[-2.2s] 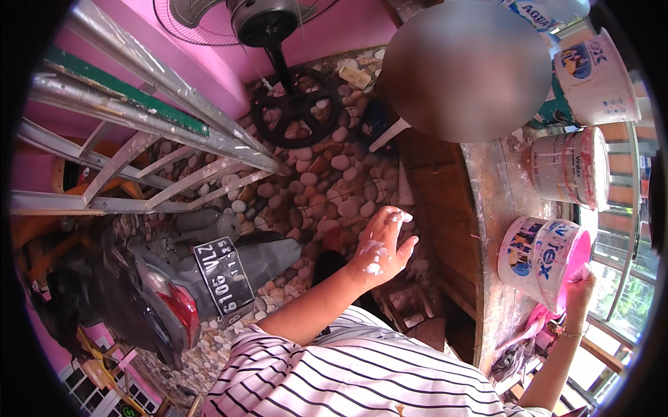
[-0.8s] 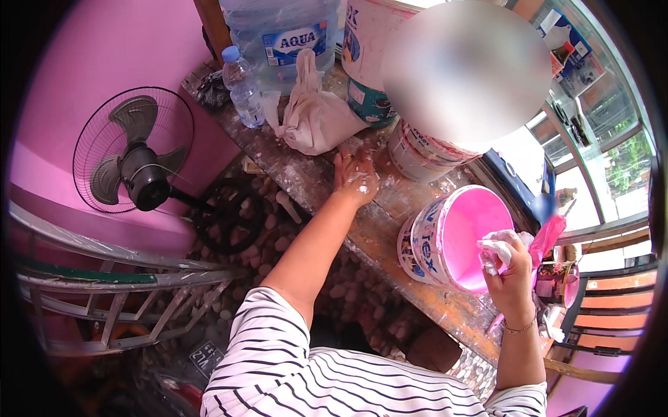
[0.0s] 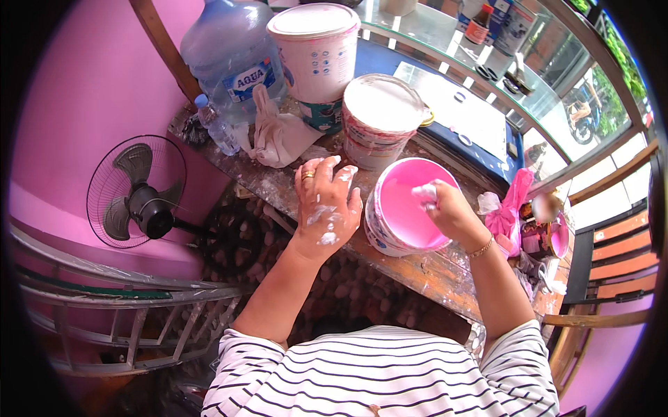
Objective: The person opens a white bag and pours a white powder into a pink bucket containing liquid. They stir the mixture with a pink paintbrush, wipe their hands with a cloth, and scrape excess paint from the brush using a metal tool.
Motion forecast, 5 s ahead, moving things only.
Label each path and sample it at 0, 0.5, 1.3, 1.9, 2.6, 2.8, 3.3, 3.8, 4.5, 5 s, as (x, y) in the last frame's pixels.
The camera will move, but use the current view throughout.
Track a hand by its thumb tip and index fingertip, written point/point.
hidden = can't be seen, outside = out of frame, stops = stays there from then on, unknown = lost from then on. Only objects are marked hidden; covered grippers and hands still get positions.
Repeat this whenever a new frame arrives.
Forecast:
left hand: (353, 192)/(349, 169) (388, 205)/(380, 178) (358, 213)/(339, 191) (350, 223)/(329, 196) (319, 241)/(306, 213) (319, 252)/(309, 223) (483, 277)/(491, 250) (527, 274)/(531, 256) (547, 245)/(541, 239) (549, 238)/(545, 236)
right hand: (424, 210)/(416, 197) (439, 211)/(429, 198) (421, 223)/(421, 205) (444, 221)/(434, 215) (439, 225)/(429, 210) (467, 241)/(461, 225) (570, 244)/(567, 240) (532, 239)/(530, 239) (528, 244)/(527, 241) (531, 237)/(530, 236)

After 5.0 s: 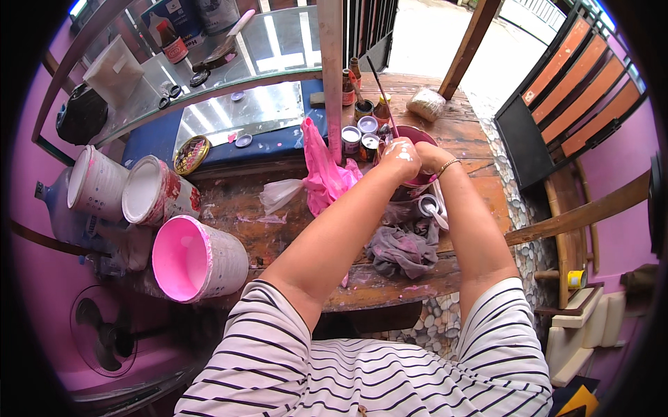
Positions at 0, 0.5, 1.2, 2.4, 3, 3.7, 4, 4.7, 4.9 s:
left hand: (409, 163)/(405, 163) (414, 179)/(409, 178) (409, 150)/(420, 157) (402, 179)/(407, 178) (414, 184)/(412, 181) (401, 148)/(412, 151) (412, 152)/(424, 153) (419, 182)/(415, 171) (410, 189)/(409, 179)
right hand: (408, 166)/(408, 165) (404, 161)/(406, 163) (398, 174)/(397, 172) (410, 169)/(413, 172) (394, 156)/(401, 165) (406, 171)/(405, 173) (409, 152)/(405, 157) (395, 154)/(396, 161) (407, 166)/(411, 164)

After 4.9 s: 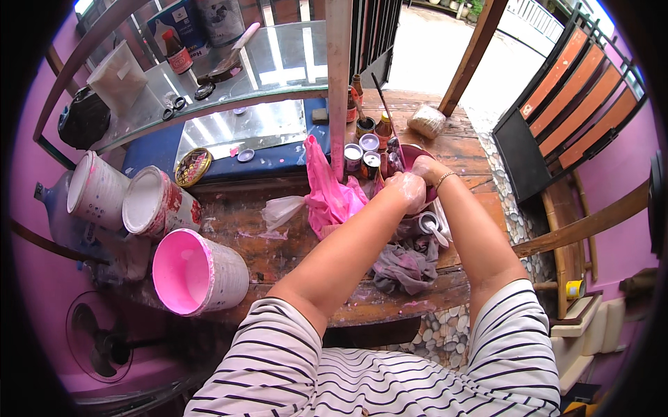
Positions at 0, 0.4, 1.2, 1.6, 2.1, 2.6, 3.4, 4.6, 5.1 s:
left hand: (412, 206)/(411, 196) (406, 163)/(414, 164) (423, 193)/(419, 188) (401, 156)/(405, 161) (414, 161)/(416, 166) (413, 166)/(416, 173) (425, 161)/(422, 167) (424, 180)/(419, 180) (421, 181)/(439, 166)
right hand: (409, 183)/(413, 181) (408, 176)/(411, 176) (411, 178)/(407, 178) (404, 189)/(406, 191) (402, 166)/(406, 173) (400, 192)/(398, 190) (421, 157)/(415, 164) (415, 160)/(413, 159) (397, 287)/(400, 276)

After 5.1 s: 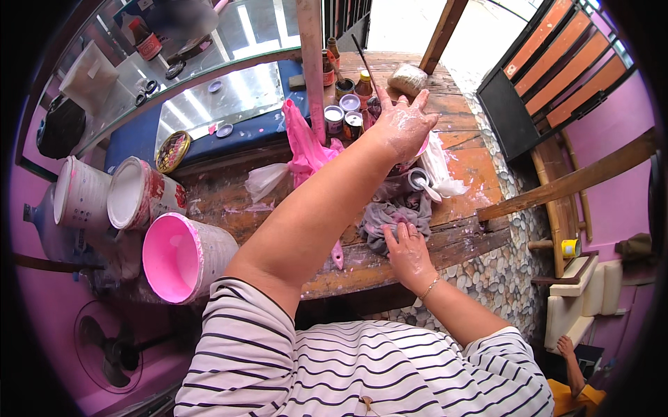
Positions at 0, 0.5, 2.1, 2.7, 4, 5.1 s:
grey cloth rag: (392, 222) (454, 273) (238, 370) (219, 377) (222, 372) (221, 379)
left hand: (407, 135)/(425, 120) (428, 247)/(450, 230) (254, 358)/(245, 343) (225, 361)/(226, 345) (226, 385)/(208, 373) (211, 333)/(191, 329)
right hand: (392, 248)/(394, 237) (495, 258)/(492, 249) (227, 332)/(237, 329) (245, 385)/(246, 382) (226, 358)/(223, 351) (215, 362)/(219, 357)

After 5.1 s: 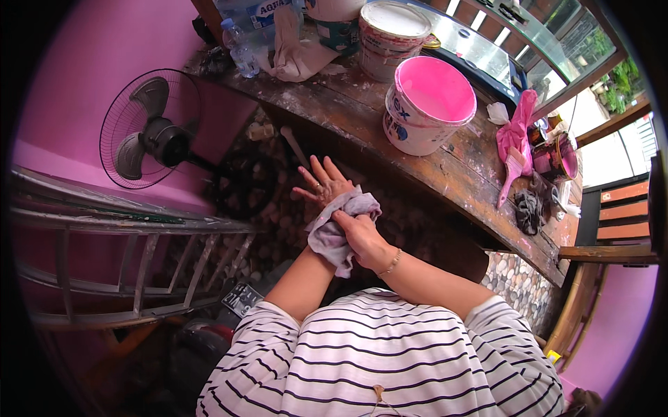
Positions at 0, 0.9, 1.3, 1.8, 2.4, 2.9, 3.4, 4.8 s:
grey cloth rag: (339, 228) (354, 208) (397, 202) (396, 192) (365, 202) (360, 196) (386, 210) (536, 209)
left hand: (343, 182)/(321, 164) (350, 201)/(358, 196) (294, 196)/(342, 190) (314, 188)/(368, 183) (330, 167)/(328, 158) (342, 222)/(342, 206) (362, 205)/(366, 205) (372, 103)/(365, 114)
right hand: (339, 208)/(334, 209) (351, 201)/(352, 202) (397, 194)/(389, 193) (387, 167)/(377, 175) (358, 189)/(347, 191) (342, 216)/(353, 216) (376, 235)/(377, 220) (498, 189)/(506, 191)

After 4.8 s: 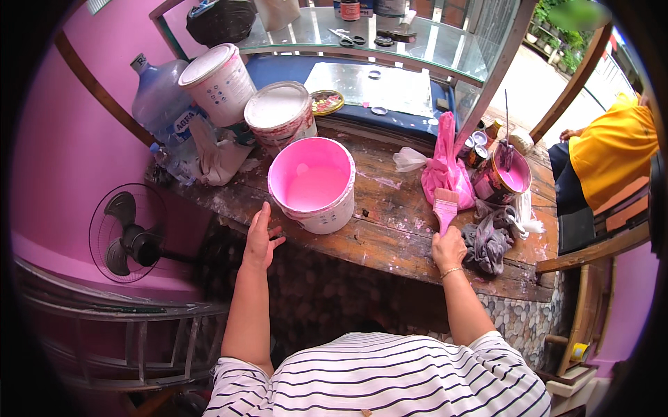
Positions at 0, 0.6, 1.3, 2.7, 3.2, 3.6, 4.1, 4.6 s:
white bucket with pink interior: (312, 186) (313, 185) (302, 200) (328, 203) stops
pink paintbrush: (445, 211) (451, 226) (449, 229) stops
left hand: (263, 204)/(272, 208) (262, 170)/(265, 177) (279, 223)/(271, 225) (289, 226)/(281, 222) (292, 227)/(284, 228) (295, 220)/(286, 223) stops
right hand: (439, 234)/(450, 232) (451, 253)/(459, 253) (454, 249)/(461, 245) (544, 180)/(543, 190) (533, 178)/(535, 181) (527, 179)/(528, 183) (531, 179)/(531, 185) (547, 160)/(546, 168)

